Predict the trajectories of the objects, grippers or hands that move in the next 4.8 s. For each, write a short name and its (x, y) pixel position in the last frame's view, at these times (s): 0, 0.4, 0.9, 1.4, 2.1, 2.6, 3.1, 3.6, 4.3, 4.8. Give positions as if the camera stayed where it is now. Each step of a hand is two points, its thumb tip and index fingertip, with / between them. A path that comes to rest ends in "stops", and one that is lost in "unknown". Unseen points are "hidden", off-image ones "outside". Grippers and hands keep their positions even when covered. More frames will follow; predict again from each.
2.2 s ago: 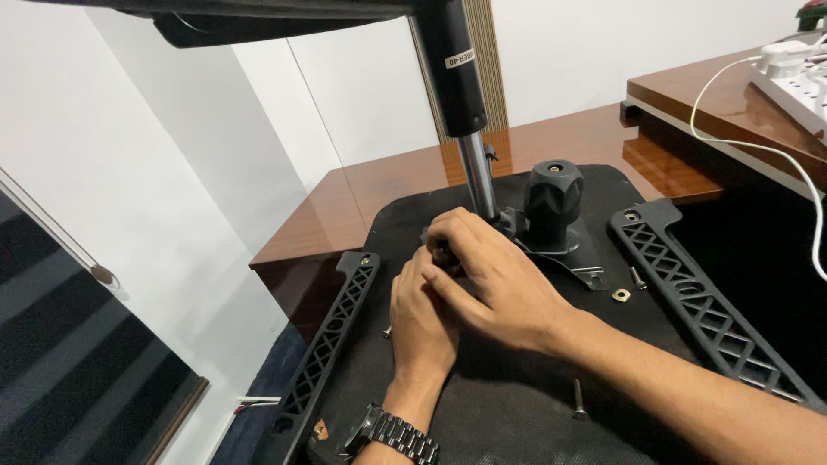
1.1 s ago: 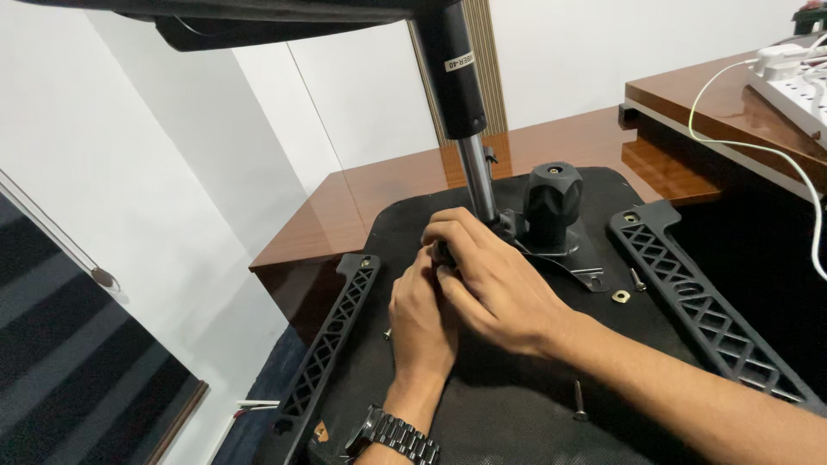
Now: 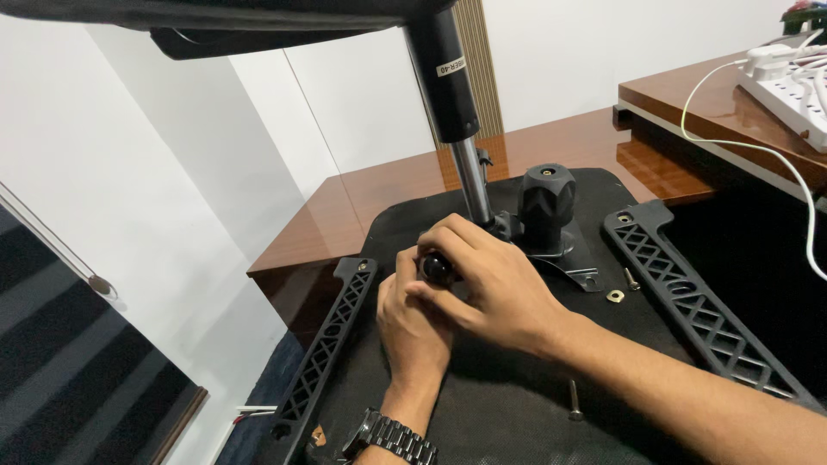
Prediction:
screwdriver with black round-ended handle: (437, 267) (427, 262) (440, 253) (437, 247) (437, 255) (442, 251) (450, 263) (436, 254) (442, 260) (447, 258)
left hand: (448, 276)/(428, 256) (439, 277)/(417, 248) (439, 283)/(427, 248) (440, 270)/(427, 235) (447, 272)/(424, 245) (452, 279)/(428, 241) (449, 279)/(444, 256) (447, 273)/(429, 248) (453, 281)/(432, 250) (444, 283)/(437, 249)
right hand: (416, 291)/(422, 248) (428, 291)/(409, 245) (431, 274)/(421, 234) (434, 269)/(423, 229) (427, 274)/(421, 234) (429, 262)/(427, 235) (435, 281)/(429, 235) (429, 268)/(424, 245) (423, 280)/(425, 244) (428, 278)/(432, 237)

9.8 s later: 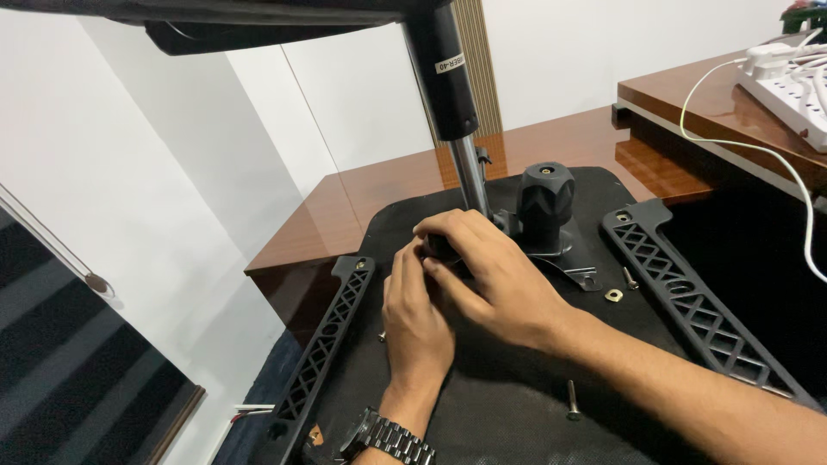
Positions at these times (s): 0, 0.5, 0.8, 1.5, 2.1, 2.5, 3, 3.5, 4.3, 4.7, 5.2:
left hand: (431, 273)/(425, 236) (442, 280)/(432, 241) (454, 279)/(431, 240) (447, 279)/(427, 247) (441, 279)/(425, 245) (442, 280)/(430, 243) (442, 279)/(430, 237) (455, 270)/(420, 220) (448, 280)/(428, 240) (447, 268)/(426, 232) (445, 293)/(438, 250)
right hand: (429, 269)/(420, 231) (433, 267)/(434, 222) (425, 265)/(427, 228) (417, 278)/(431, 241) (427, 266)/(433, 234) (430, 265)/(424, 234) (429, 268)/(426, 227) (421, 273)/(417, 236) (426, 271)/(433, 239) (428, 270)/(413, 228) (423, 275)/(435, 244)

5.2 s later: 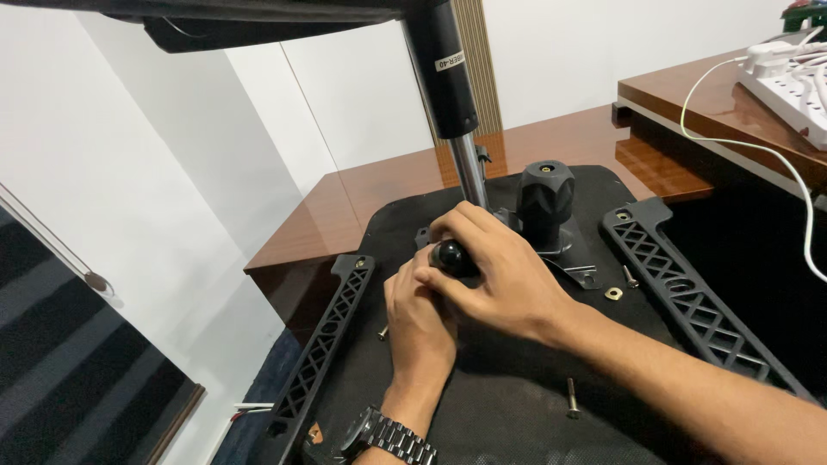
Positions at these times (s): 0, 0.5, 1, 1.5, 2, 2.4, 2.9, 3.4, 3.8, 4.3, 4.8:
screwdriver with black round-ended handle: (450, 256) (444, 247) (436, 258) (445, 246) (443, 260) (431, 254) (444, 245) (447, 247) (459, 260) (437, 255) (446, 254)
left hand: (447, 292)/(440, 249) (450, 269)/(422, 240) (448, 283)/(420, 245) (439, 277)/(429, 245) (454, 277)/(434, 241) (432, 273)/(417, 239) (454, 275)/(423, 238) (445, 269)/(423, 236) (455, 281)/(436, 252) (452, 276)/(424, 245) (446, 285)/(421, 242)
right hand: (425, 274)/(438, 242) (424, 265)/(432, 227) (427, 286)/(410, 240) (433, 270)/(433, 229) (415, 279)/(432, 239) (432, 279)/(415, 234) (429, 259)/(429, 223) (434, 271)/(430, 218) (423, 280)/(445, 247) (421, 277)/(427, 239) (420, 275)/(436, 242)

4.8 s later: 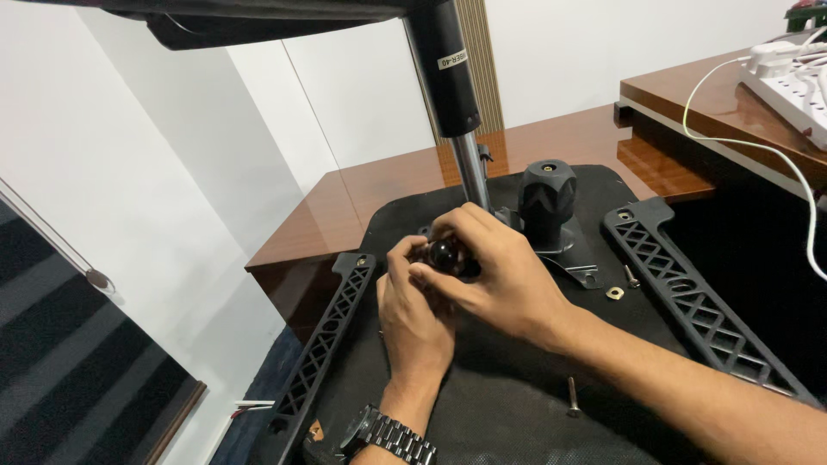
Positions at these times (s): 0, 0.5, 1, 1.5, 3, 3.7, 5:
right hand: (420, 276)/(435, 243) (435, 271)/(422, 219) (429, 284)/(420, 233) (432, 283)/(417, 231) (442, 281)/(430, 226) (430, 273)/(428, 235) (422, 278)/(444, 237)

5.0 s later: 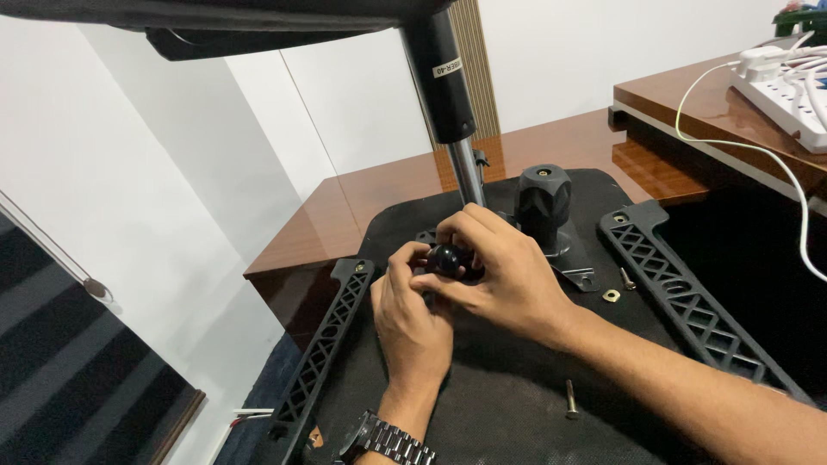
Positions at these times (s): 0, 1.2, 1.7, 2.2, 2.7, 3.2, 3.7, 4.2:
screwdriver with black round-ended handle: (446, 260) (429, 253) (437, 257) (432, 263) (432, 263) (422, 260) (420, 259) (416, 255)
left hand: (444, 276)/(424, 248) (438, 271)/(414, 240) (435, 279)/(428, 242) (439, 276)/(417, 249) (446, 274)/(414, 248) (444, 271)/(409, 244) (444, 275)/(403, 248) (437, 271)/(405, 241)
right hand: (420, 281)/(441, 240) (432, 278)/(419, 228) (434, 279)/(430, 233) (417, 280)/(422, 245) (418, 285)/(422, 246) (427, 284)/(415, 241) (426, 282)/(418, 239) (429, 281)/(407, 233)

